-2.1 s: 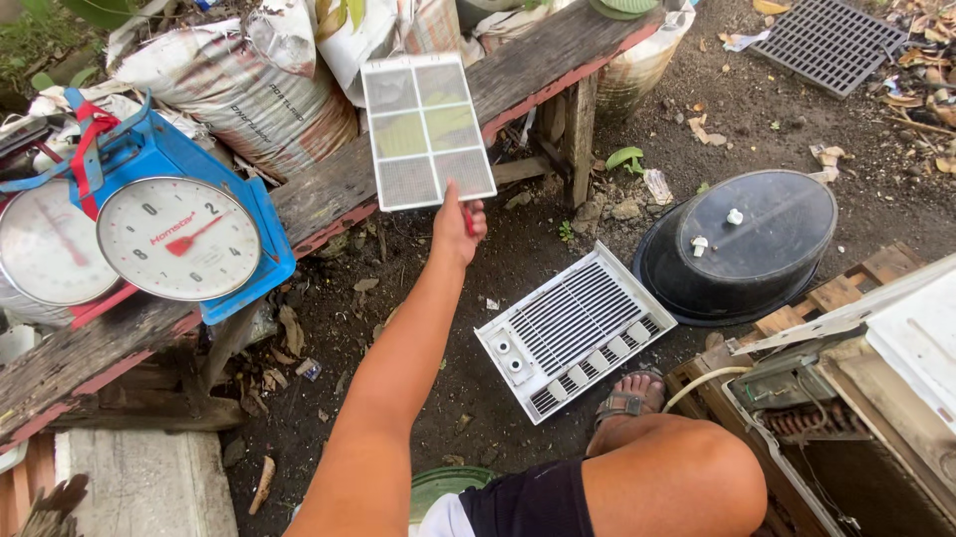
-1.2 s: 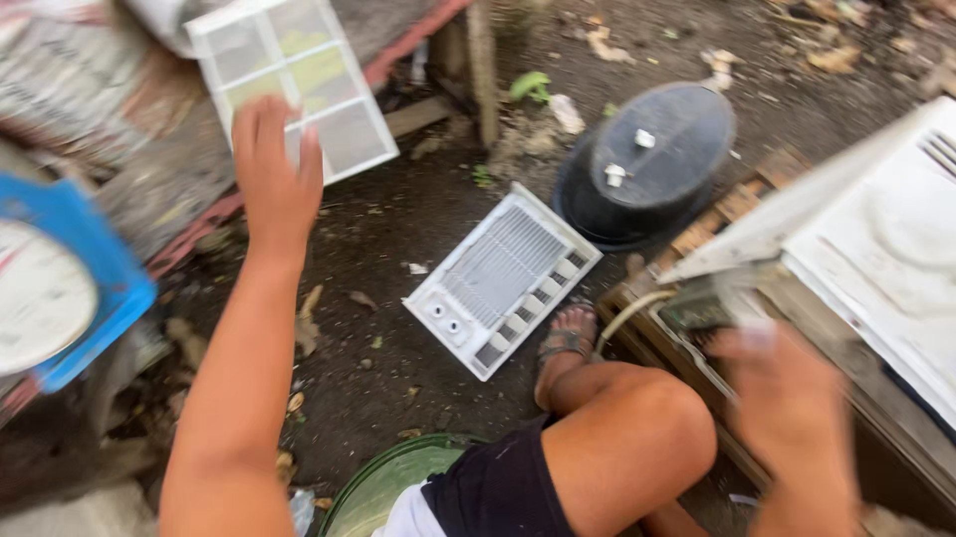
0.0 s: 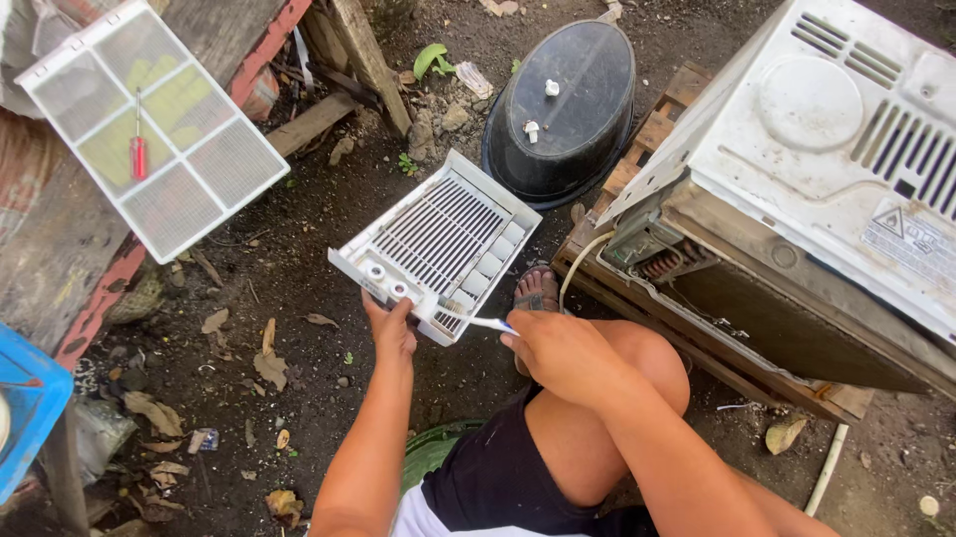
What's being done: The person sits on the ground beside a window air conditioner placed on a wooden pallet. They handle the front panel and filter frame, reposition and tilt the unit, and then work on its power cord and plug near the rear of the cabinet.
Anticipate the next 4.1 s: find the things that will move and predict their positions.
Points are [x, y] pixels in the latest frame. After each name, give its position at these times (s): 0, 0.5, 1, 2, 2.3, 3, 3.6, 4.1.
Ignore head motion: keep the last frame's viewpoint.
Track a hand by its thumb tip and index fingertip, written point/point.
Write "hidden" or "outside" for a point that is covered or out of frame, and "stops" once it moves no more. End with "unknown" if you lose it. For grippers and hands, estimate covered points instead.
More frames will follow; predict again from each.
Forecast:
white air conditioner front grille panel: [438, 246] [454, 278] [413, 255] outside outside [784, 439] [762, 442] [742, 413]
white and blue toothbrush: [490, 324] [604, 301] [734, 310] hidden hidden outside outside [879, 523]
left hand: [410, 299]/[365, 279] [369, 336]/[328, 262] [196, 402]/[113, 255] [592, 403]/[613, 236] [608, 325]/[629, 317] [605, 255]/[577, 276] [639, 251]/[613, 281] [578, 254]/[606, 263]
right hand: [505, 338]/[523, 340] [591, 324]/[584, 329] [715, 328]/[690, 330] outside outside outside/[949, 524] [954, 507]/[925, 499] [903, 491]/[870, 478]

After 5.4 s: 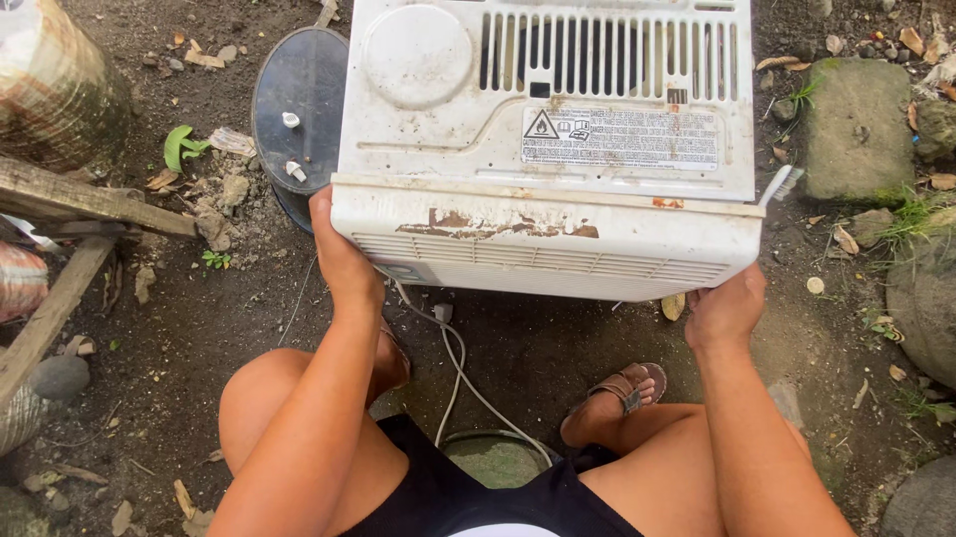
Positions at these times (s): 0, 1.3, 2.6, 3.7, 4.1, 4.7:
white air conditioner front grille panel: [545, 246] [564, 243] [569, 230] [559, 274] [557, 345] [560, 242]
white and blue toothbrush: [772, 194] [781, 212] [774, 233] [768, 241] [714, 278] [775, 219]
left hand: [315, 202]/[344, 182] [331, 218]/[351, 197] [360, 192]/[346, 167] [333, 205]/[337, 164] [374, 333]/[388, 307] [341, 201]/[339, 160]
right hand: [731, 248]/[714, 251] [747, 245]/[731, 235] [771, 235]/[752, 200] [782, 239]/[737, 200] [713, 290]/[688, 292] [778, 225]/[735, 196]

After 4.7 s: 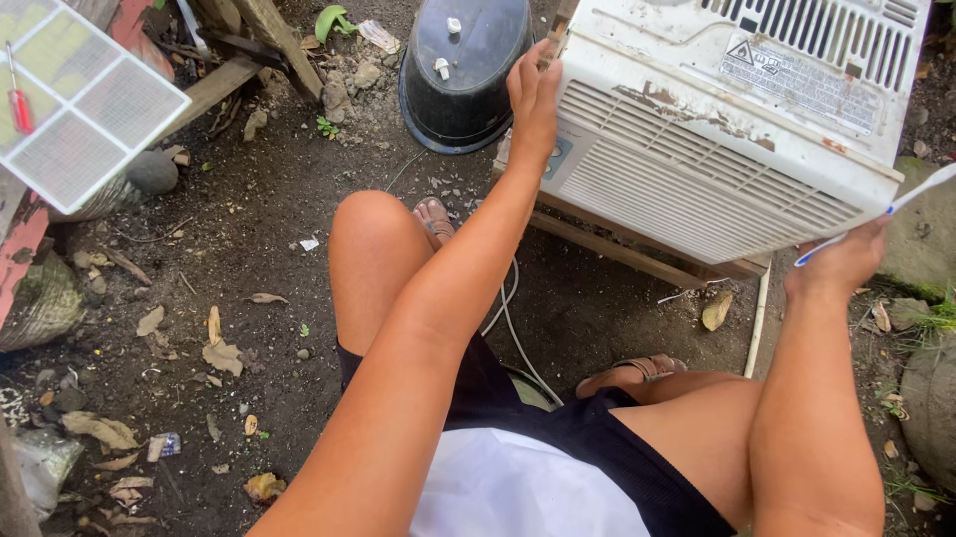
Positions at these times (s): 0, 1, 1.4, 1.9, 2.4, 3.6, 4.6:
white air conditioner front grille panel: [710, 167] [695, 175] [675, 177] [674, 171] [652, 166] [653, 175] [673, 177]
white and blue toothbrush: [892, 209] [919, 208] [905, 217] [897, 218] [804, 228] [774, 246] [774, 246]
left hand: [554, 64]/[552, 38] [567, 85]/[549, 50] [560, 92]/[536, 58] [678, 213]/[732, 164] [689, 213]/[769, 161] [694, 199]/[783, 149] [703, 215]/[784, 162]
right hand: [902, 206]/[866, 180] [901, 223]/[856, 202] [878, 235]/[837, 216] [868, 243]/[829, 221] [804, 248]/[788, 262] [736, 255]/[729, 247] [733, 255]/[735, 244]

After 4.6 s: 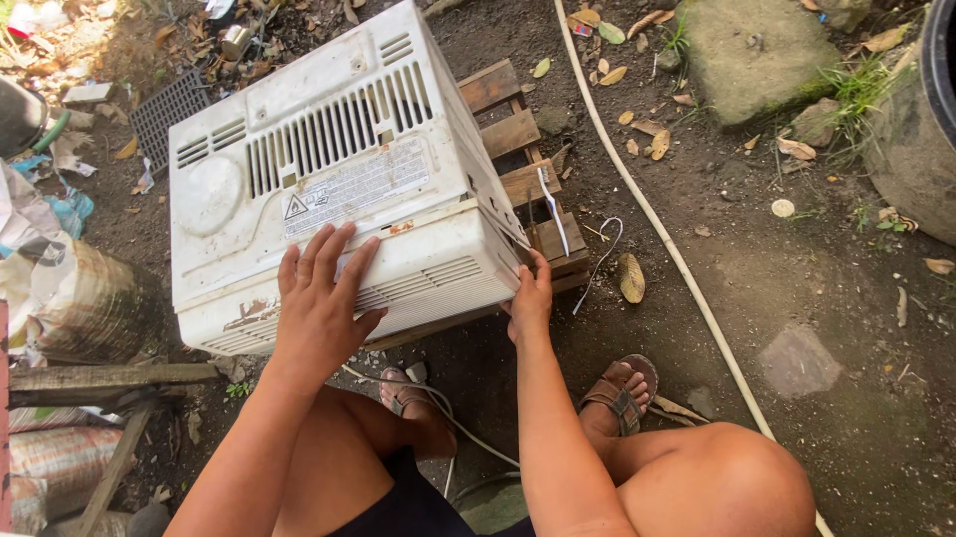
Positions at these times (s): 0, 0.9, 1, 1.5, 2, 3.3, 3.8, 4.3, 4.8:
white air conditioner front grille panel: [358, 291] [359, 293] [362, 289] [365, 290] [363, 289] [357, 278] [327, 276] [337, 263] [355, 257]
left hand: [383, 313]/[372, 241] [385, 316]/[371, 250] [385, 313]/[371, 248] [384, 313]/[369, 249] [387, 310]/[371, 247] [172, 324]/[207, 289] [248, 324]/[193, 298] [240, 317]/[195, 294] [243, 316]/[253, 305]
right hand: [524, 262]/[527, 245] [535, 246]/[515, 252] [537, 247]/[531, 245] [554, 250]/[521, 243] [542, 244]/[522, 247] [450, 236]/[499, 183] [422, 216]/[457, 162] [471, 171]/[456, 121] [498, 168]/[500, 140]

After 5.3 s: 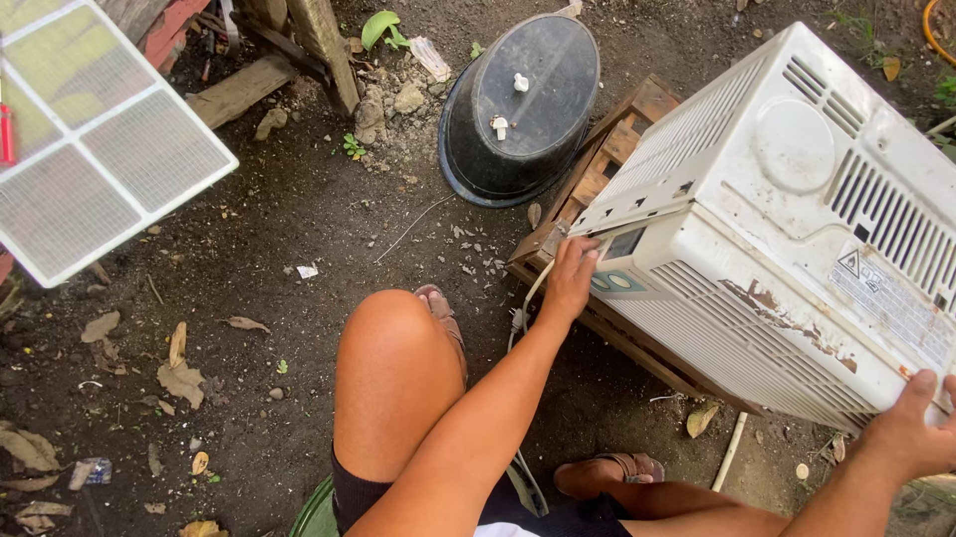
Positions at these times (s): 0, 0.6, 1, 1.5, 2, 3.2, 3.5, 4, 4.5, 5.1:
left hand: [593, 252]/[597, 247] [586, 244]/[588, 236] [563, 238]/[559, 222] [584, 248]/[584, 239] [569, 249]/[590, 230] [596, 294]/[594, 236] [594, 296]/[591, 238] [592, 300]/[597, 232] [595, 294]/[601, 236] [594, 289]/[600, 236]

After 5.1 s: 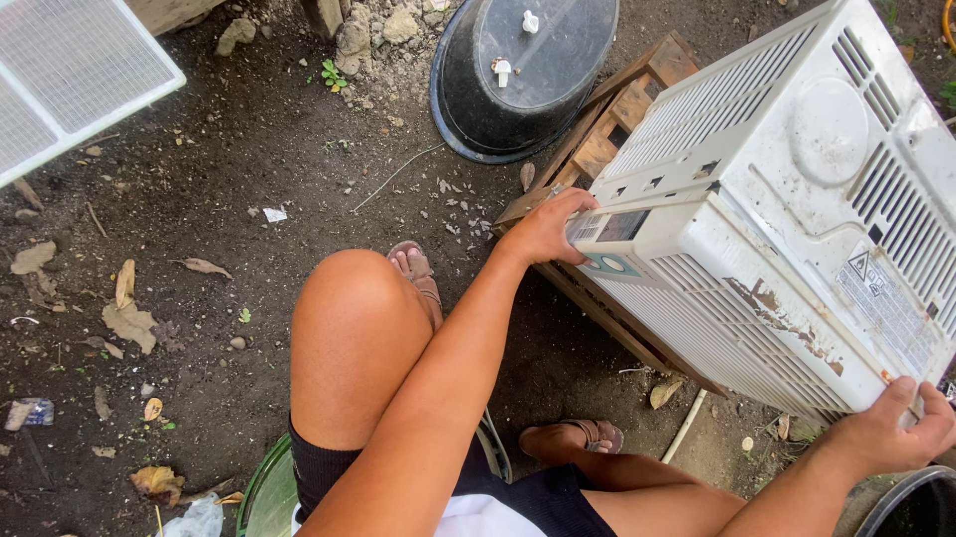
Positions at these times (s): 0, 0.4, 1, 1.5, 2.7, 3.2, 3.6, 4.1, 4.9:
white air conditioner front grille panel: [739, 313] [737, 314] [740, 310] [755, 317] [770, 352] [763, 355] [765, 367] [760, 366] [809, 384]
left hand: [584, 265]/[597, 210] [583, 264]/[602, 205] [590, 261]/[615, 197] [682, 282]/[690, 178] [708, 264]/[729, 197] [701, 257]/[703, 204] [703, 254]/[728, 237] [711, 249]/[733, 245] [706, 242]/[739, 235]
right hand: [895, 394]/[918, 393] [892, 399]/[914, 397] [899, 392]/[918, 393] [895, 398]/[914, 395] [908, 434]/[877, 418] [882, 433]/[875, 418] [895, 455]/[885, 425] [881, 450]/[860, 423] [910, 420]/[830, 414]

